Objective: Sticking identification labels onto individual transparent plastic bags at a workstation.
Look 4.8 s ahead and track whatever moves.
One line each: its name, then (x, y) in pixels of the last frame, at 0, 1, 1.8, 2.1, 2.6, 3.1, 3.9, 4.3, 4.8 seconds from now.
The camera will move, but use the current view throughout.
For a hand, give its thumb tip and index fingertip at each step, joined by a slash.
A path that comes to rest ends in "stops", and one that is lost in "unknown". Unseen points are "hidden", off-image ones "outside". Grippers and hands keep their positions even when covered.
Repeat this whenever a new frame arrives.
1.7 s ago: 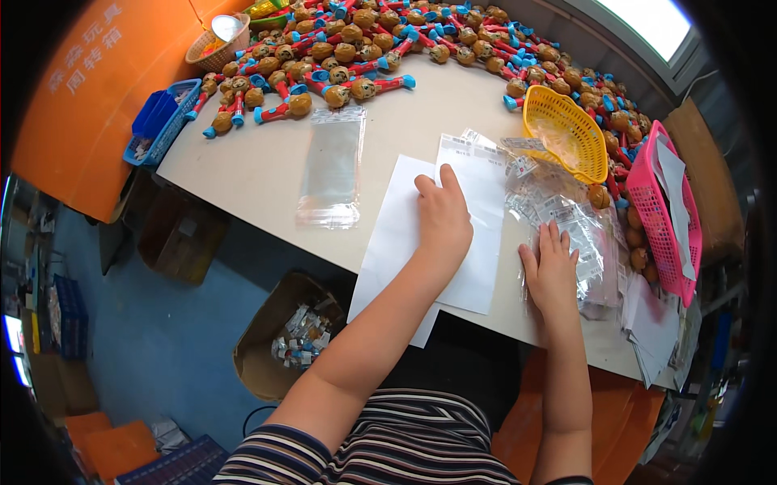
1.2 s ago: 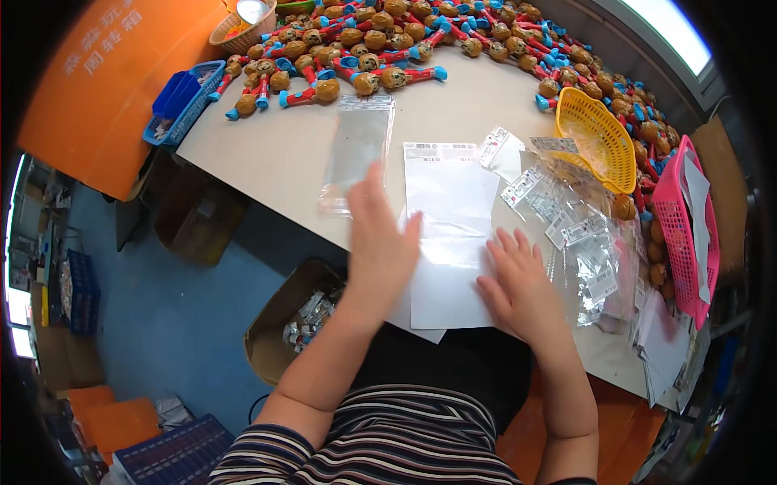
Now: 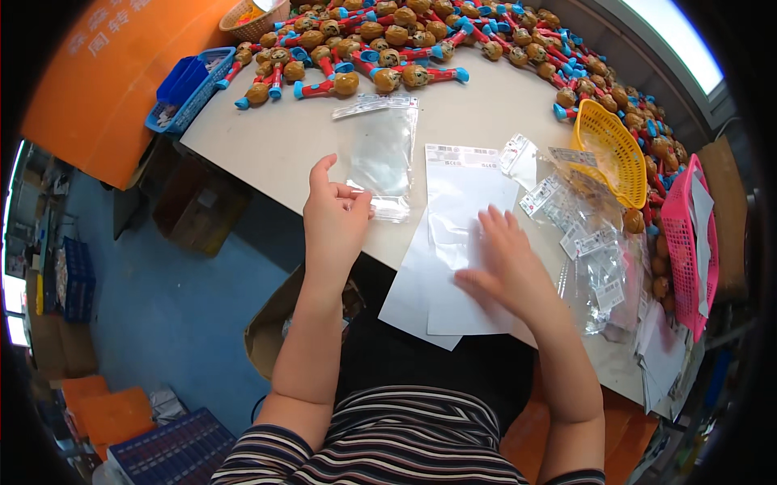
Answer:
glossy white label backing sheet: (466, 239) (481, 245) (495, 291) (490, 290) (487, 264) (482, 220) stops
barcode sticker label: (444, 155) (467, 153) (492, 200) (487, 206) (577, 181) (538, 250) (558, 258) (534, 268) (490, 267)
barcode sticker label: (481, 159) (503, 159) (520, 199) (526, 205) (532, 214) (502, 145) stops
clear plastic bag with printed header: (381, 158) (378, 156) (378, 156) (378, 156) (378, 156) (378, 156) (488, 213) (505, 258) (505, 258)
left hand: (368, 194)/(337, 161) (454, 179)/(428, 137) (480, 228)/(479, 153) (477, 231)/(481, 170) (467, 213)/(464, 180) (432, 154)/(415, 117) (449, 235)/(437, 207) (468, 285)/(454, 255) (473, 264)/(458, 234)
right hand: (465, 269)/(484, 213) (501, 264)/(501, 251) (499, 229)/(501, 217) (495, 229)/(496, 220) (590, 187)/(580, 180) (560, 256)/(551, 250) (577, 265)/(572, 257) (545, 277)/(550, 269) (523, 306)/(535, 271)

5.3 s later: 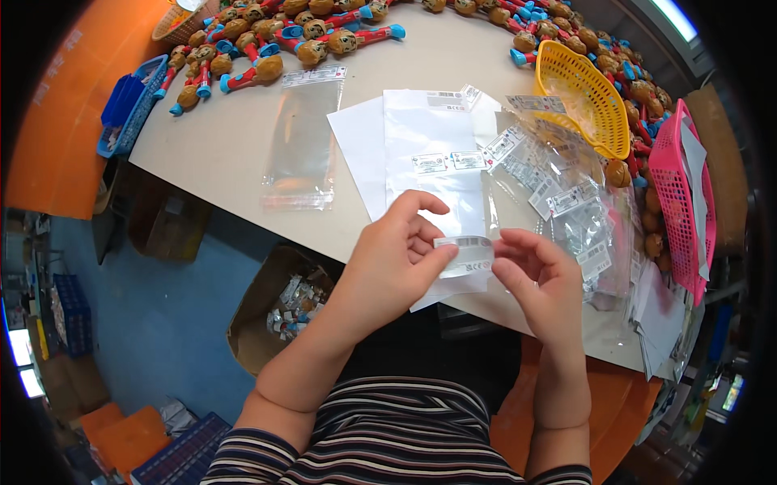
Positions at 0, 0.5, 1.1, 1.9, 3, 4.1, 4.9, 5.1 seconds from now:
glossy white label backing sheet: (435, 188) (435, 188) (435, 188) (435, 188) (435, 188) (453, 179) (464, 234) (464, 244)
barcode sticker label: (464, 256) (475, 237) (471, 241) (465, 238) (474, 241) (542, 213) hidden hidden
barcode sticker label: (444, 101) (444, 101) (444, 101) (444, 101) (444, 101) (459, 87) (518, 143) (511, 149)
clear plastic bag with printed header: (455, 236) (455, 236) (455, 236) (455, 236) (471, 233) (562, 229) hidden hidden
left hand: (453, 252)/(444, 216) (451, 235)/(428, 200) (453, 242)/(434, 211) (448, 237)/(433, 212) (453, 268)/(459, 215) (430, 130)/(394, 89) (471, 175)/(473, 164) (471, 195)/(474, 186)
right hand: (501, 260)/(505, 236) (505, 221)/(504, 225) (492, 225)/(492, 231) (485, 224)/(491, 225) (498, 249)/(500, 216) (528, 214)/(537, 189) (494, 191)/(506, 166) (490, 198)/(502, 174)

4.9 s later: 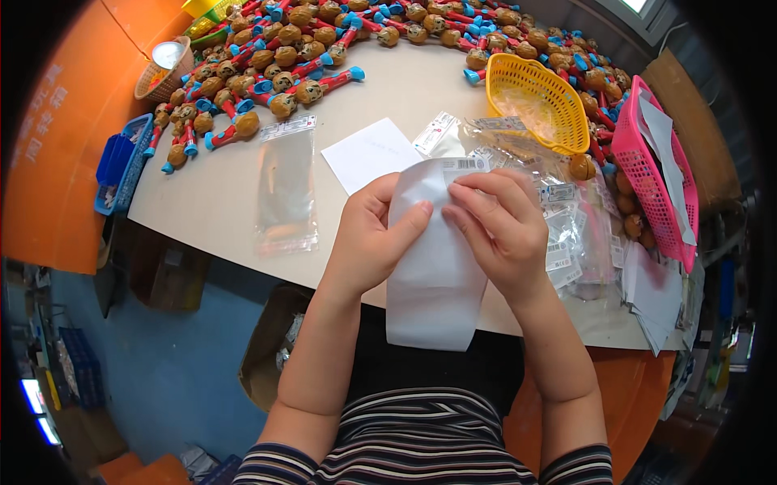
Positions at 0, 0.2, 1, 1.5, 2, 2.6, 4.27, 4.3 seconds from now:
glossy white label backing sheet: (435, 255) (436, 263) (439, 278) (424, 240) (420, 224) stops
barcode sticker label: (465, 167) (459, 174) (462, 205) (563, 172) (471, 235) (502, 228) (441, 250) (442, 250)
clear plastic bag with printed header: (287, 186) (287, 186) (287, 186) (287, 186) (290, 187) (418, 252) (440, 258) (440, 258)
left hand: (429, 204)/(433, 193) (433, 220)/(435, 211) (430, 241)/(424, 242) (378, 164)/(365, 158) (259, 182)/(243, 187) (417, 261)/(385, 231) (420, 255)/(418, 261) (422, 255)/(419, 261)
right hand: (455, 212)/(460, 189) (453, 219)/(457, 197) (474, 225)/(475, 218) (580, 183)/(567, 171) (501, 231)/(483, 227) (527, 228)/(514, 219) (468, 251)/(469, 233) (467, 248)/(468, 235)

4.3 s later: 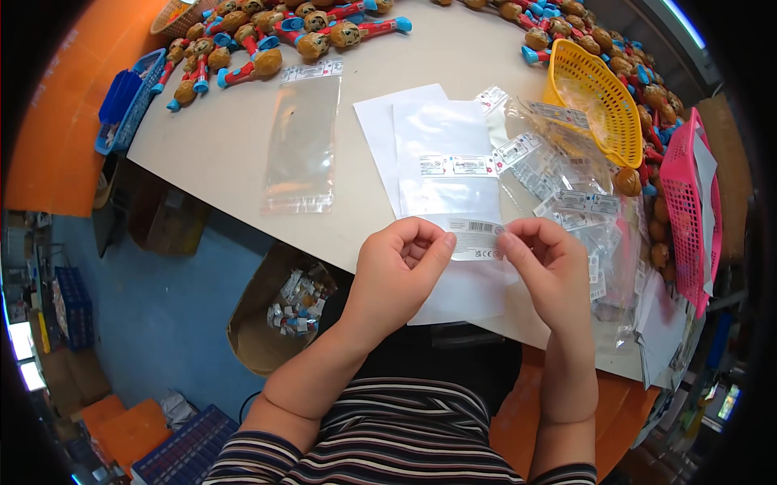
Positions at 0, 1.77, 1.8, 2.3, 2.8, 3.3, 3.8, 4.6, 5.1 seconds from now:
glossy white label backing sheet: (449, 204) (449, 204) (449, 204) (449, 204) (449, 204) (449, 204) (457, 190) (510, 231) (534, 247)
plain white backing sheet: (382, 152) (382, 152) (382, 152) (382, 152) (382, 152) (382, 152) (410, 108) (525, 228) (548, 245)
barcode sticker label: (475, 239) (466, 236) (463, 237) (465, 225) (477, 215) (579, 222) hidden hidden hidden
clear plastic bag with printed header: (461, 242) (461, 242) (464, 240) (457, 225) (472, 222) (577, 230) (588, 251) hidden hidden
left hand: (451, 241)/(445, 246) (443, 249)/(430, 247) (440, 250)/(430, 243) (442, 260)/(452, 206) (449, 250)/(427, 183) (431, 197)/(363, 144) (430, 158)/(387, 123) (462, 163)/(455, 130) (491, 178)/(490, 154)
right hand: (503, 243)/(504, 227) (490, 234)/(500, 226) (490, 234)/(501, 222) (485, 250)/(492, 211) (486, 210)/(497, 199) (600, 214)/(603, 208) (519, 222)/(540, 193) (590, 312)/(604, 277) (631, 331)/(644, 317)

